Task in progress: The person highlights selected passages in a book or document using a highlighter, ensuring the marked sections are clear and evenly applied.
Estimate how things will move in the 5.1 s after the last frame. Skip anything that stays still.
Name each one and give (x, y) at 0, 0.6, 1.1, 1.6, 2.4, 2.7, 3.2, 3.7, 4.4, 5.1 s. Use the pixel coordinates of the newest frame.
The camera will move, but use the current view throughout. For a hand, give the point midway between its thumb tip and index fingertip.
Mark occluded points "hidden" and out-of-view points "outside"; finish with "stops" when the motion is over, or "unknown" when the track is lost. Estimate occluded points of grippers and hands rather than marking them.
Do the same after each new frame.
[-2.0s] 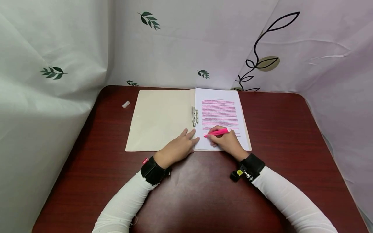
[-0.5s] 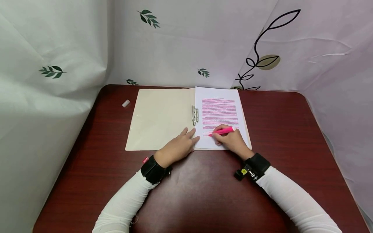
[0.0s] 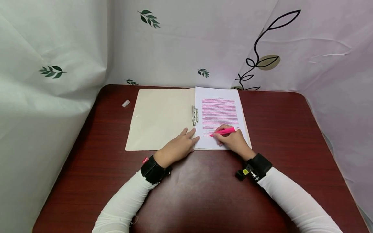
pink highlighter: (224, 131) (226, 132) (236, 128) (268, 108) (278, 118) stops
right hand: (213, 136) (214, 136) (223, 129) (256, 104) (269, 114) stops

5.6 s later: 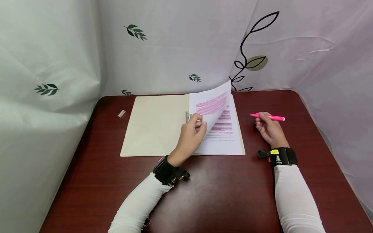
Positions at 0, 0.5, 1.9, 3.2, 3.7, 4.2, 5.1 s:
highlighted printed sheet: (212, 109) (196, 110) (173, 116) (176, 120) (176, 117) (171, 121) (170, 121)
left hand: (203, 123) (180, 124) (145, 135) (165, 129) (196, 135) (190, 142) (189, 140)

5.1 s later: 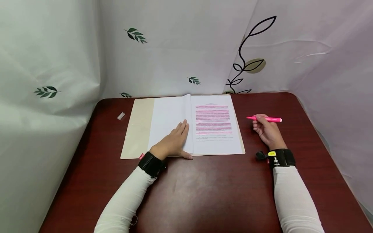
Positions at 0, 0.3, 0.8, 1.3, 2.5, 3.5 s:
pink highlighter: (265, 119) (265, 119) (264, 119) (255, 117) (225, 120) (217, 128)
right hand: (256, 116) (255, 116) (255, 116) (245, 115) (212, 122) (205, 133)

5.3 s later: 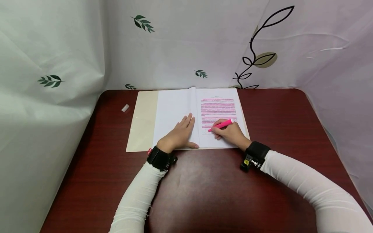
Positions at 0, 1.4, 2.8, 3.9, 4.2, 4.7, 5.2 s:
pink highlighter: (221, 125) (224, 124) (227, 125) (231, 126) (232, 126) (233, 125) (235, 125)
right hand: (211, 130) (213, 130) (217, 130) (220, 130) (221, 130) stops

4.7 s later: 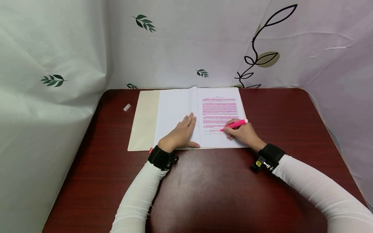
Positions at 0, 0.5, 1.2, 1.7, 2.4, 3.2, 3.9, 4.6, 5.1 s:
pink highlighter: (235, 125) (237, 125) (239, 125) (241, 125) (242, 126) (245, 126) (247, 126) (250, 126) (253, 126)
right hand: (224, 130) (225, 130) (228, 130) (229, 131) (231, 131) (233, 130) (235, 130) (238, 130) (240, 130)

